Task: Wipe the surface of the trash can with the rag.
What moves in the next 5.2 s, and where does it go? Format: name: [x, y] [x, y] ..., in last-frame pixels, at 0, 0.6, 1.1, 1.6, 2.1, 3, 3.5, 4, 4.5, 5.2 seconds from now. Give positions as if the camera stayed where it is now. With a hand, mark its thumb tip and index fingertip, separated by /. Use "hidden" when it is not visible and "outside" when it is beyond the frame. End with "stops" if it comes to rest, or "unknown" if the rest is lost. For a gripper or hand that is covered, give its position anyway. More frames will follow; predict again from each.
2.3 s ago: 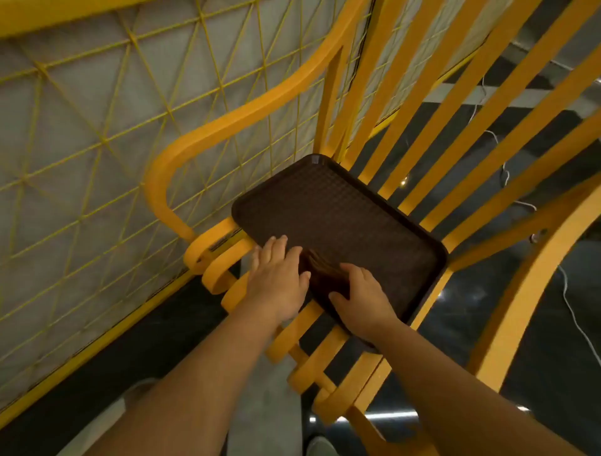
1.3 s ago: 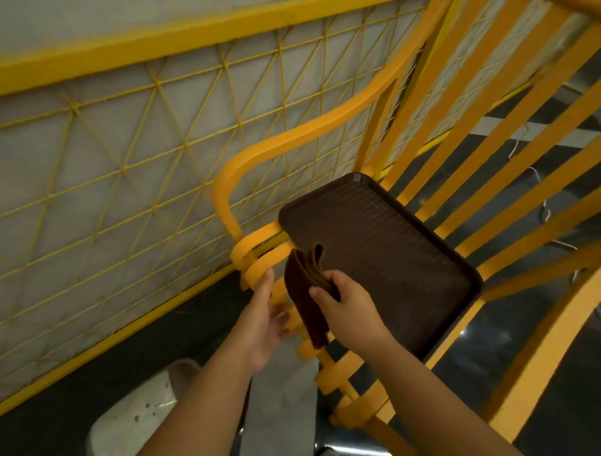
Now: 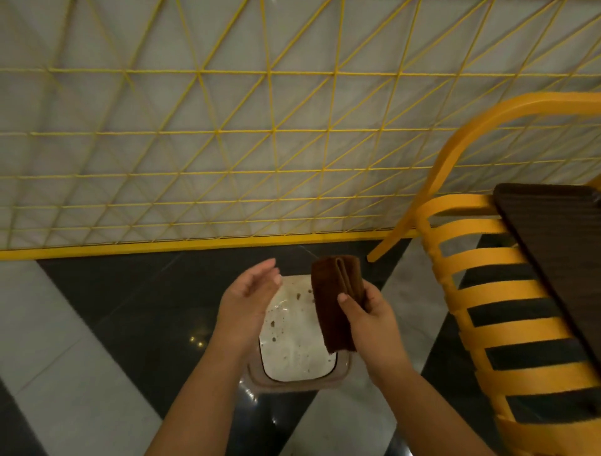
dark brown rag: [334, 299] [363, 346] [355, 349] [348, 364] [344, 375] [348, 364] [332, 369] [336, 347] [347, 323] [327, 370]
beige trash can with white swing lid: [296, 334] [296, 334] [296, 332] [296, 331] [296, 328] [293, 333] [282, 343] [284, 338] [285, 339] [270, 353]
left hand: [281, 275]/[276, 257] [262, 350]/[246, 322] [279, 351]/[252, 303] [303, 362]/[284, 299] [304, 357]/[287, 299] [310, 347]/[289, 297] [310, 344]/[295, 299] [309, 346]/[296, 299] [313, 345]/[296, 299] [315, 382]/[297, 313]
right hand: [341, 292]/[343, 277] [362, 330]/[368, 319] [352, 347]/[357, 323] [348, 372]/[346, 352] [343, 374]/[342, 361] [346, 360]/[345, 346] [332, 368]/[331, 347] [337, 345]/[332, 327] [345, 307]/[343, 294] [328, 355]/[326, 344]

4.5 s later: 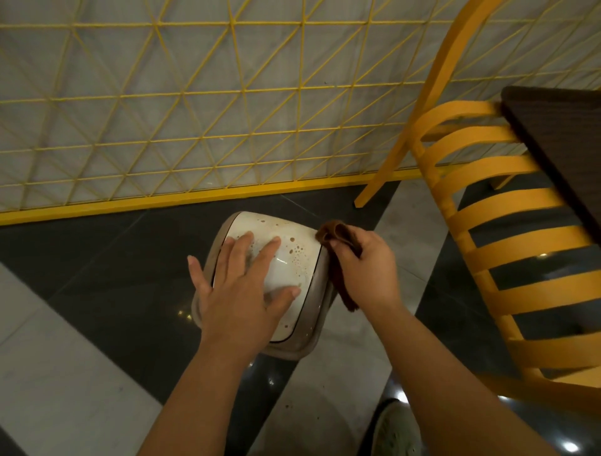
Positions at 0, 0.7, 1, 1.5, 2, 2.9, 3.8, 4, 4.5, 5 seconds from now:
dark brown rag: [338, 256] [319, 307] [318, 339] [318, 343] [315, 349] [333, 313] [289, 380] [321, 334] [299, 362] [300, 354]
beige trash can with white swing lid: [268, 281] [250, 298] [252, 297] [257, 294] [258, 291] [256, 290] [254, 288] [253, 288] stops
left hand: [300, 278]/[275, 228] [305, 318]/[278, 244] [305, 314]/[278, 240] [311, 308]/[279, 238] [309, 306]/[279, 238] [309, 307]/[280, 240] [303, 308]/[278, 242] stops
right hand: [335, 237]/[333, 223] [318, 290]/[315, 278] [321, 319]/[320, 314] [321, 318]/[318, 322] [316, 327]/[313, 326] [338, 285]/[338, 288] [293, 349]/[294, 352] [326, 304]/[329, 307] [304, 329]/[307, 331] [307, 321]/[309, 324]

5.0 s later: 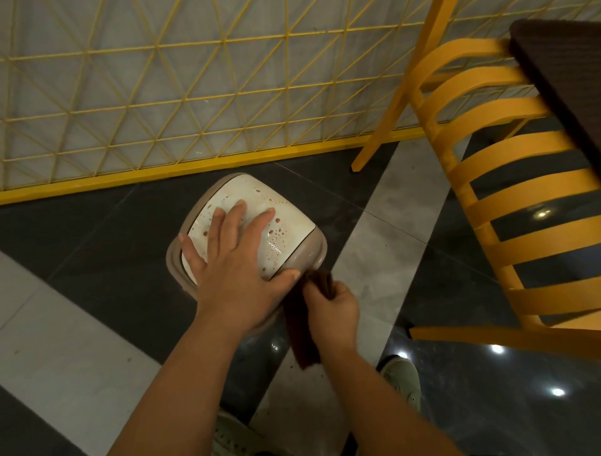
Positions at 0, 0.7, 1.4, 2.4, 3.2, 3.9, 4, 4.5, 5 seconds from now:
dark brown rag: [300, 315] [322, 303] [294, 326] [285, 346] [285, 324] [288, 318] [278, 347] [301, 320] [288, 329]
beige trash can with white swing lid: [248, 248] [248, 251] [244, 249] [228, 253] [228, 256] [214, 267] [215, 268] [225, 267] [225, 270]
left hand: [298, 266]/[272, 203] [196, 305]/[181, 299] [239, 325]/[244, 324] [242, 331]/[240, 325] [236, 331]/[229, 327] [247, 327]/[224, 327] [243, 331]/[219, 332] [218, 328]/[196, 323] [258, 337]/[240, 330]
right hand: [305, 283]/[308, 286] [334, 273]/[339, 277] [294, 292]/[299, 291] [288, 310]/[293, 310] [287, 292]/[293, 300] [289, 287]/[290, 285] [277, 311]/[278, 308] [306, 290]/[311, 287] [292, 299]/[295, 304]

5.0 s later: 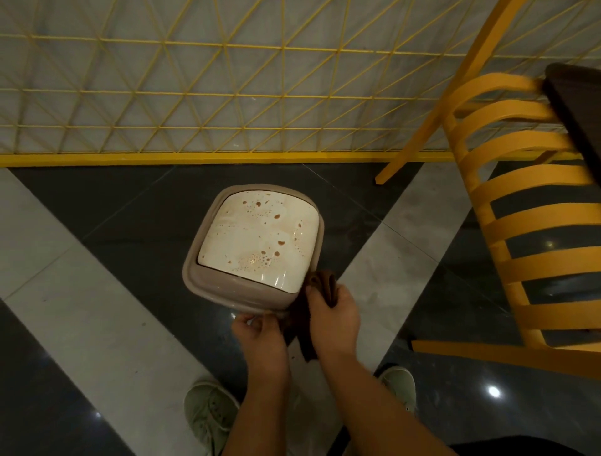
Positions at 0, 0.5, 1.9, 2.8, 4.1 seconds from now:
dark brown rag: [304, 310] [294, 325] [303, 276] [319, 268] [281, 321]
beige trash can with white swing lid: [255, 247] [257, 247] [241, 241] [239, 262] [243, 259]
left hand: [276, 312]/[261, 303] [271, 312]/[254, 300] [262, 300]/[233, 298] [264, 328]/[220, 330] [249, 266]/[236, 234]
right hand: [312, 284]/[314, 288] [301, 302]/[302, 306] [308, 254]/[314, 256] [323, 241]/[335, 238] [281, 309]/[282, 293]

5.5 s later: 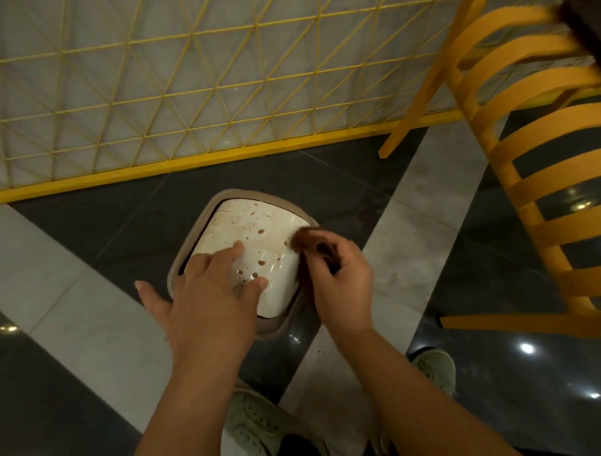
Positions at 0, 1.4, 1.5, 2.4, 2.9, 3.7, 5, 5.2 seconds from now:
dark brown rag: [310, 252] [288, 342] [300, 301] [300, 329] [333, 254] [317, 272] [322, 283] [327, 325]
left hand: [256, 271]/[234, 237] [259, 273]/[235, 234] [257, 272]/[234, 235] [264, 272]/[239, 233] [253, 267]/[234, 224] [298, 283]/[288, 224] [296, 283]/[279, 215] [297, 284]/[279, 216]
right hand: [309, 252]/[306, 234] [286, 332]/[279, 315] [300, 287]/[296, 272] [293, 302]/[298, 297] [315, 225]/[309, 221] [312, 246]/[311, 244] [319, 263]/[312, 261] [323, 297]/[318, 298]

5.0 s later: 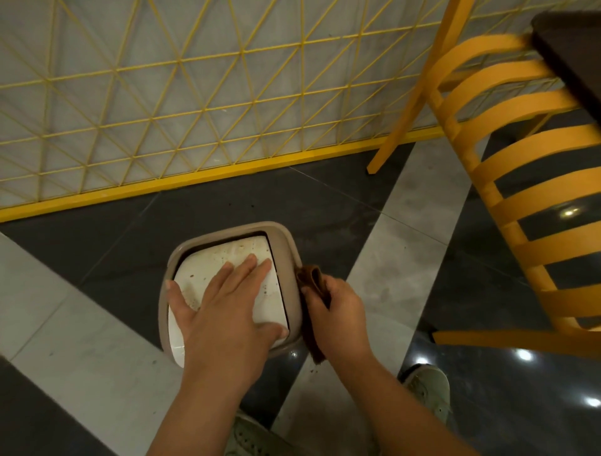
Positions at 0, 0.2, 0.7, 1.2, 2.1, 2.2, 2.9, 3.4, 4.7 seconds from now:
dark brown rag: [310, 306] [315, 350] [318, 338] [289, 382] [319, 341] [312, 371] [303, 303] [301, 291] [299, 268]
beige trash can with white swing lid: [231, 294] [233, 295] [232, 297] [233, 297] [227, 306] [222, 309] [221, 316] stops
left hand: [282, 309]/[264, 241] [284, 310]/[264, 242] [285, 310]/[264, 241] [287, 309]/[264, 241] [288, 315]/[271, 246] [281, 330]/[269, 257] [284, 344]/[269, 268] [284, 341]/[272, 267] [287, 337]/[272, 263]
right hand: [307, 286]/[300, 284] [311, 321]/[306, 322] [309, 309]/[309, 314] [296, 346]/[297, 347] [314, 311]/[313, 309] [309, 339]/[309, 336] [299, 281]/[297, 278] [296, 269]/[291, 272] [293, 258]/[289, 257]

